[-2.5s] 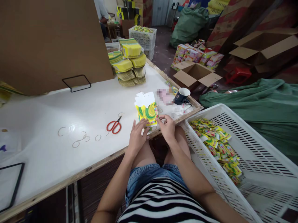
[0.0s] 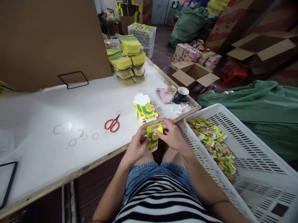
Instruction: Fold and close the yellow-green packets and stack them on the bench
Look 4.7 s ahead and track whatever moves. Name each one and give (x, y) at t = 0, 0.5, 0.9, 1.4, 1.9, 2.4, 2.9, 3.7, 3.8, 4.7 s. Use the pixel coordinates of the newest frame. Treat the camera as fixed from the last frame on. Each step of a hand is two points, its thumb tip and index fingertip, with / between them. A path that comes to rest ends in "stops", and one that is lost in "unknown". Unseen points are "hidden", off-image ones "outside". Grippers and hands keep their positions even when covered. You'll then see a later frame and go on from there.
yellow-green packet: (153, 136) (153, 136) (157, 136) (228, 123) hidden hidden hidden hidden hidden hidden
yellow-green packet: (147, 109) (147, 109) (147, 109) (147, 108) (153, 108) (151, 124) (151, 125) (163, 137) (164, 137) (161, 135)
left hand: (153, 139)/(152, 125) (155, 138)/(152, 124) (156, 138)/(151, 124) (148, 126)/(146, 114) (146, 124)/(146, 116) (147, 128)/(151, 121) (150, 125)/(150, 123) (161, 138)/(156, 128) (162, 138)/(156, 127) (161, 135)/(158, 123)
right hand: (155, 132)/(154, 124) (156, 132)/(155, 124) (160, 130)/(157, 122) (189, 115)/(188, 113) (160, 112)/(160, 114) (158, 126)/(159, 125) (159, 130)/(158, 134) (166, 127)/(162, 126) (167, 126)/(164, 128) (162, 130)/(160, 123)

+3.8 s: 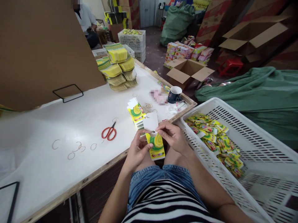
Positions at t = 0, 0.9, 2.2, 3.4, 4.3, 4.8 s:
yellow-green packet: (136, 110) (136, 110) (152, 120) (145, 127) (147, 128) (152, 143)
left hand: (154, 144)/(149, 133) (154, 141)/(150, 128) (146, 134)/(146, 128) (140, 127)/(144, 122) (146, 131)/(139, 122) (151, 141)/(149, 130)
right hand: (158, 131)/(157, 133) (155, 135)/(153, 128) (158, 123)/(160, 120) (153, 126)/(154, 125) (153, 132)/(154, 135) (157, 131)/(155, 131)

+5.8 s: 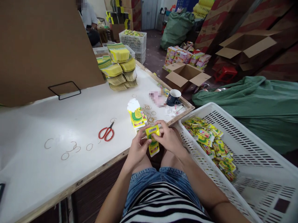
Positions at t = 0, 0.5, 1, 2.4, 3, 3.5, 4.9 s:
yellow-green packet: (153, 139) (195, 121) hidden hidden hidden hidden hidden
yellow-green packet: (136, 115) (135, 113) (154, 125) (170, 181) (165, 151) (167, 149) hidden
yellow-green packet: hidden hidden (138, 113) (138, 113) (138, 113) (138, 113) (150, 133)
left hand: (154, 139)/(151, 127) (149, 129)/(147, 117) (159, 146)/(166, 138) (166, 170)/(161, 151) (162, 149)/(162, 135) (167, 149)/(163, 134) (144, 134)/(152, 129)
right hand: (155, 135)/(154, 126) (185, 122)/(187, 118) (163, 127)/(164, 125) (172, 155)/(168, 154) (165, 143)/(163, 134) (166, 143)/(165, 132) (157, 134)/(158, 131)

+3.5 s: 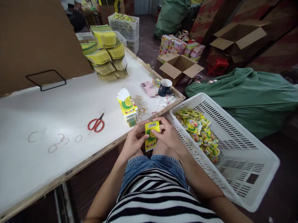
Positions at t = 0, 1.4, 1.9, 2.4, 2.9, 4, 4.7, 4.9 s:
yellow-green packet: (127, 103) (138, 122) (140, 121) (146, 137) (145, 131) (149, 130) hidden hidden
yellow-green packet: hidden (121, 99) (121, 99) (121, 99) (121, 99) (121, 99) (130, 104) (131, 103)
left hand: (152, 135)/(150, 122) (129, 122)/(139, 118) (138, 123)/(136, 117) (144, 136)/(140, 120) (145, 132)/(142, 120) (146, 129)/(144, 117) (136, 121)/(133, 109) (134, 120)/(130, 108)
right hand: (153, 131)/(152, 121) (144, 122)/(145, 121) (145, 125)/(146, 128) (149, 124)/(147, 124) (147, 127)/(145, 119) (153, 121)/(151, 117) (137, 109)/(138, 110) (139, 109)/(140, 108)

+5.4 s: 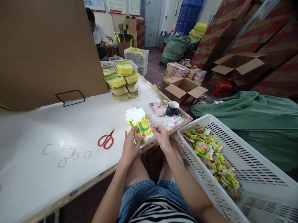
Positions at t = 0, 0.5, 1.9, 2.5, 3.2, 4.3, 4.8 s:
yellow-green packet: (144, 125) (145, 132) (156, 153) (157, 148) (181, 131) hidden hidden
yellow-green packet: hidden hidden (142, 125) (142, 125) (142, 125) (152, 141) (154, 141)
left hand: (142, 136)/(139, 127) (138, 134)/(141, 127) (153, 152)/(150, 140) (157, 149)/(155, 135) (156, 139)/(152, 127) (149, 137)/(151, 132) (154, 142)/(146, 128)
right hand: (152, 128)/(152, 128) (153, 135)/(154, 133) (160, 142)/(156, 139) (159, 144)/(156, 135) (179, 132)/(179, 129) (153, 140)/(153, 137) (158, 139)/(159, 129)

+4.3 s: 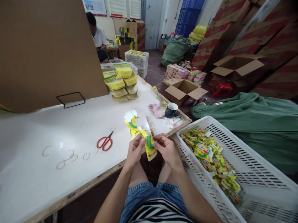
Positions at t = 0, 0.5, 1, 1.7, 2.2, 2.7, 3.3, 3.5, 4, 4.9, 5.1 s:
yellow-green packet: (149, 144) (152, 143) (155, 153) (153, 149) (171, 139) (167, 143) hidden hidden hidden hidden hidden
yellow-green packet: (132, 123) (132, 123) (132, 123) (132, 123) (132, 123) (132, 123) (136, 123) (139, 125) (145, 135) (154, 154) (154, 154)
left hand: (146, 139)/(150, 135) (152, 145)/(144, 130) (154, 151)/(150, 135) (153, 149)/(153, 136) (153, 143)/(151, 132) (162, 139)/(161, 125) (144, 136)/(141, 125) (144, 138)/(143, 127) (145, 139)/(150, 132) (156, 153)/(152, 142) (156, 153)/(151, 136)
right hand: (151, 142)/(152, 139) (156, 142)/(157, 132) (160, 139)/(158, 134) (156, 144)/(154, 136) (176, 137)/(176, 134) (176, 130)/(175, 127) (169, 123)/(169, 123) (146, 126)/(149, 126) (155, 137)/(156, 136) (158, 144)/(157, 144) (160, 140)/(159, 139)

